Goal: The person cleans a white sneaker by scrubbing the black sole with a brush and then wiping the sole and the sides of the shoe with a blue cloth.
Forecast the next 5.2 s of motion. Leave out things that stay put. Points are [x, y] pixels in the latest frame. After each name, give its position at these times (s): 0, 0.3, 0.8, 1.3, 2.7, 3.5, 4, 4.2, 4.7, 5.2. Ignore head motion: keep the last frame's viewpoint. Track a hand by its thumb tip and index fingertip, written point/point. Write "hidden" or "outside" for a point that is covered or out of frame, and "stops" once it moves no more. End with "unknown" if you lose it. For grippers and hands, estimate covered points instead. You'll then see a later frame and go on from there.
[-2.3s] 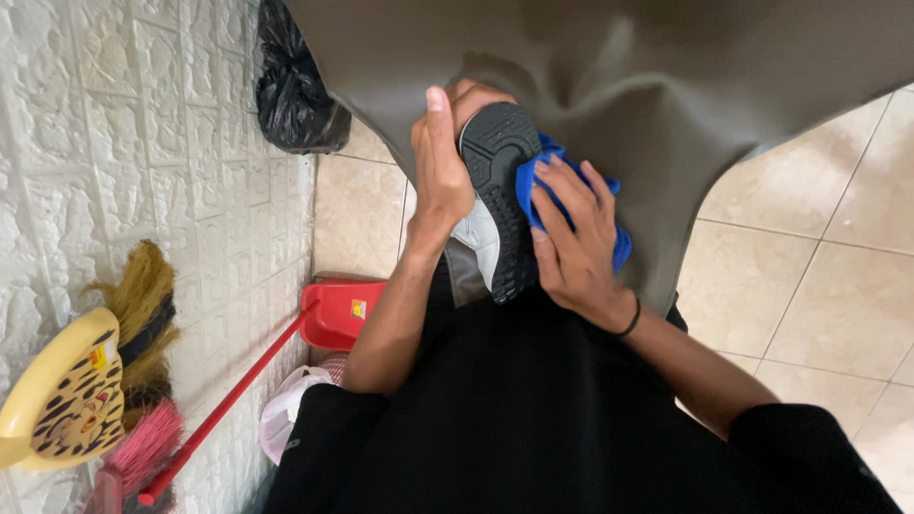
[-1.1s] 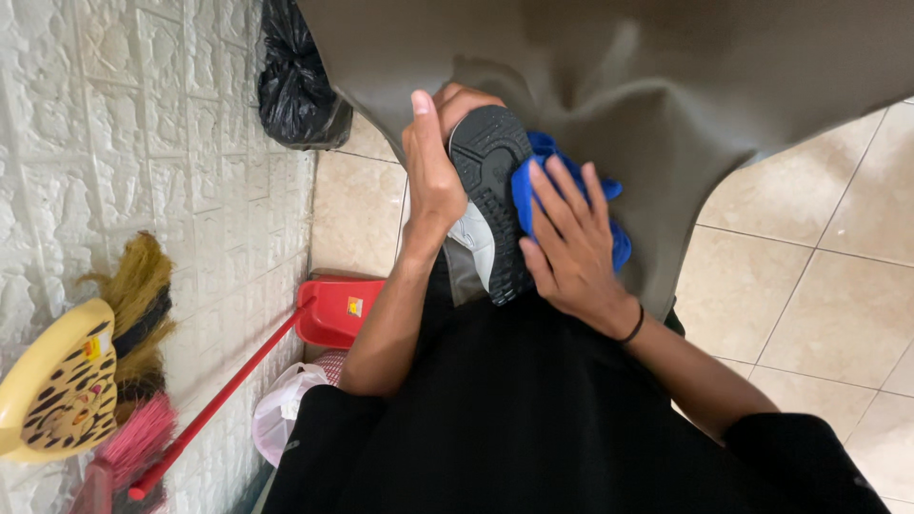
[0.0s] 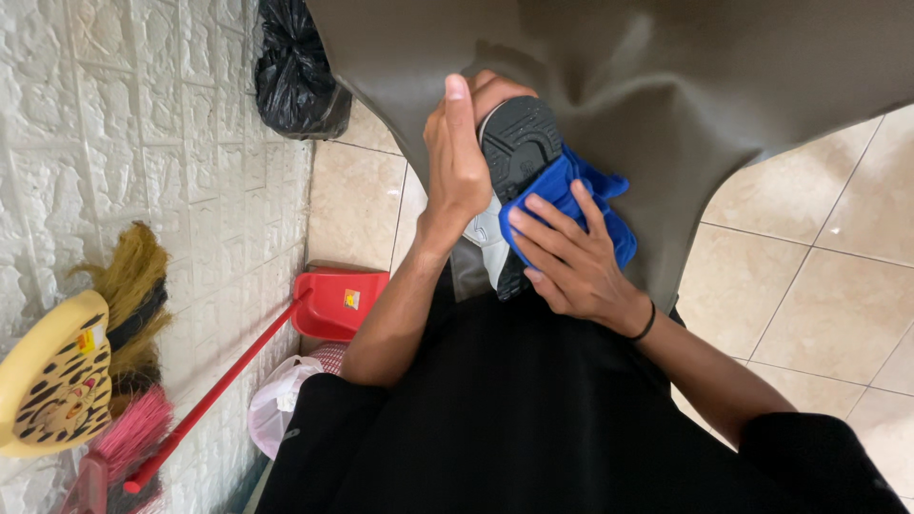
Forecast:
blue cloth: [570, 207] [573, 209] [580, 214] [574, 216] [564, 211] [566, 219] [573, 218] [571, 216] [585, 216] [591, 210]
left hand: [452, 87]/[535, 112] [455, 89]/[537, 114] [463, 86]/[538, 106] [467, 81]/[544, 107] [478, 86]/[542, 102] [475, 86]/[541, 102] [463, 82]/[542, 109] [476, 89]/[551, 111] [457, 81]/[539, 113] [465, 83]/[545, 116]
right hand: [531, 271]/[509, 233] [515, 256]/[493, 209] [552, 196]/[560, 189] [529, 198]/[534, 197] [530, 176]/[531, 175] [523, 193]/[530, 193] [555, 192]/[556, 189] [549, 168]/[553, 165] [525, 239]/[511, 180] [542, 214]/[519, 204]

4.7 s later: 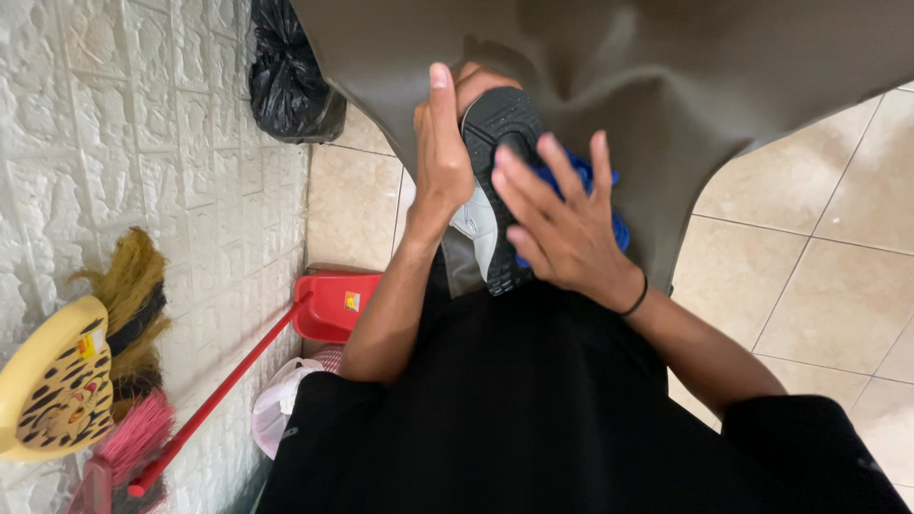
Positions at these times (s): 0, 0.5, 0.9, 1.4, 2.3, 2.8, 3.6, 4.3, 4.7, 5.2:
white and grey sneaker with black sole: [496, 187] [502, 191] [505, 189] [505, 192] [508, 198] [509, 199] [511, 199] [555, 147] [521, 187] [536, 198]
blue cloth: [573, 208] [577, 202] [566, 199] [561, 211] [569, 208] [575, 208] [576, 213] [601, 212] [596, 211] [542, 172]
left hand: [437, 78]/[522, 108] [446, 79]/[529, 110] [444, 80]/[530, 111] [451, 86]/[532, 113] [516, 116]/[524, 108] [519, 118]/[528, 109] [497, 117]/[520, 112] [393, 250]/[462, 229] [492, 77]/[553, 77] [503, 64]/[582, 101]
right hand: [514, 233]/[499, 175] [529, 208]/[507, 198] [525, 215]/[516, 218] [531, 198]/[525, 199] [535, 187]/[534, 187] [541, 182]/[545, 180] [586, 141]/[585, 146] [646, 51]/[585, 50] [621, 80]/[588, 96] [530, 195]/[500, 151]

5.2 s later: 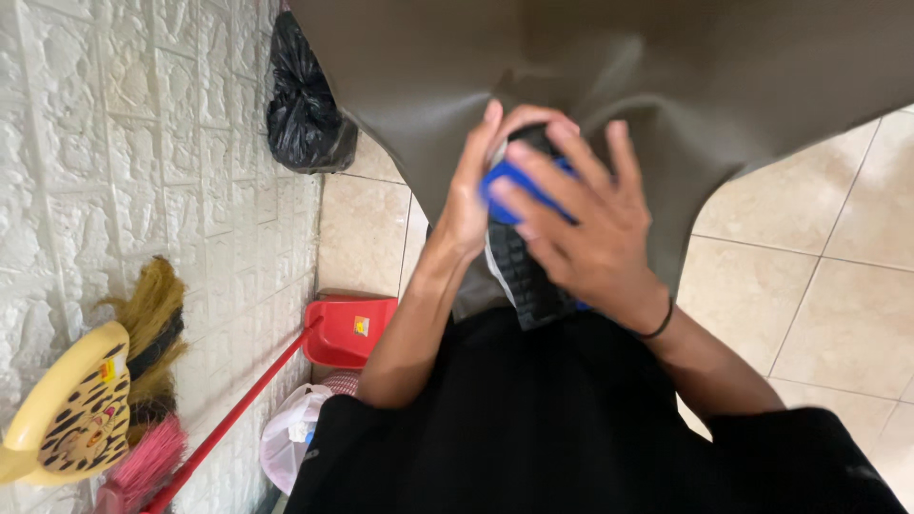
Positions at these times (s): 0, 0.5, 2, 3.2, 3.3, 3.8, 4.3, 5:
white and grey sneaker with black sole: [531, 221] [534, 225] [543, 221] [540, 211] [538, 219] [544, 221] [537, 215] [547, 202]
blue cloth: [536, 197] [572, 194] [552, 210] [572, 186] [563, 188] [561, 173] [551, 173] [551, 206]
left hand: [496, 101]/[571, 132] [496, 102]/[571, 128] [496, 94]/[585, 118] [486, 90]/[581, 121] [485, 92]/[581, 124] [494, 100]/[555, 91] [488, 103]/[518, 91] [496, 74]/[582, 113]
right hand: [525, 219]/[496, 179] [549, 194]/[538, 145] [546, 213]/[535, 172] [555, 260]/[516, 220] [538, 259]/[513, 220] [568, 183]/[538, 131] [541, 229]/[532, 158] [498, 288]/[493, 227]

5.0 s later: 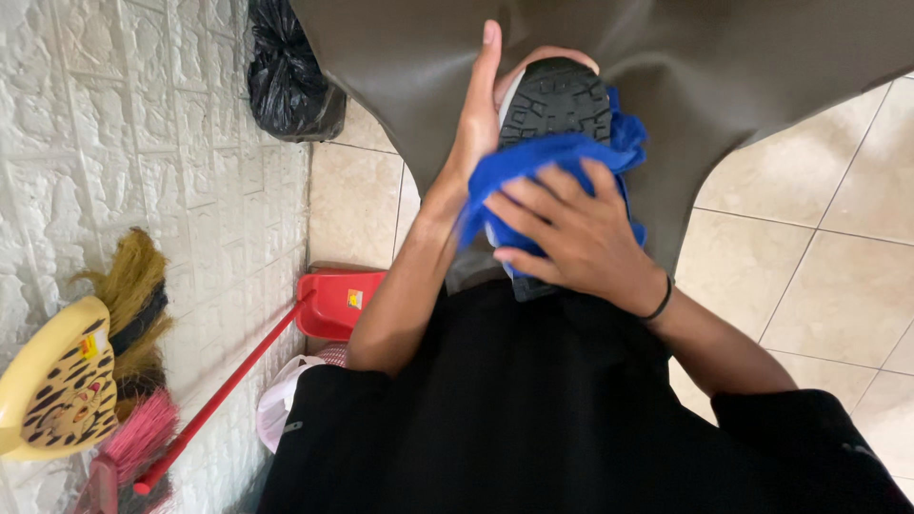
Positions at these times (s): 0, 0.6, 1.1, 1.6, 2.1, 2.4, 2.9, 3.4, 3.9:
white and grey sneaker with black sole: [548, 168] [536, 165] [545, 184] [511, 155] [465, 94] [430, 96] [410, 60] [495, 22] [509, 41]
blue cloth: [553, 174] [566, 179] [530, 135] [619, 198] [516, 163] [542, 152] [607, 166] [603, 156] [644, 150]
left hand: [496, 22]/[590, 69] [473, 30]/[576, 69] [496, 44]/[569, 63] [482, 33]/[537, 38] [440, 41]/[481, 11] [361, 21]/outside [188, 77]/outside [296, 75]/outside [344, 119]/[272, 45]
right hand: [494, 261]/[490, 196] [514, 271]/[513, 232] [519, 197]/[526, 120] [687, 182]/[673, 164] [479, 187]/[461, 113] [575, 145]/[545, 106] [672, 102]/[579, 119] [629, 111]/outside [735, 100]/[702, 45]

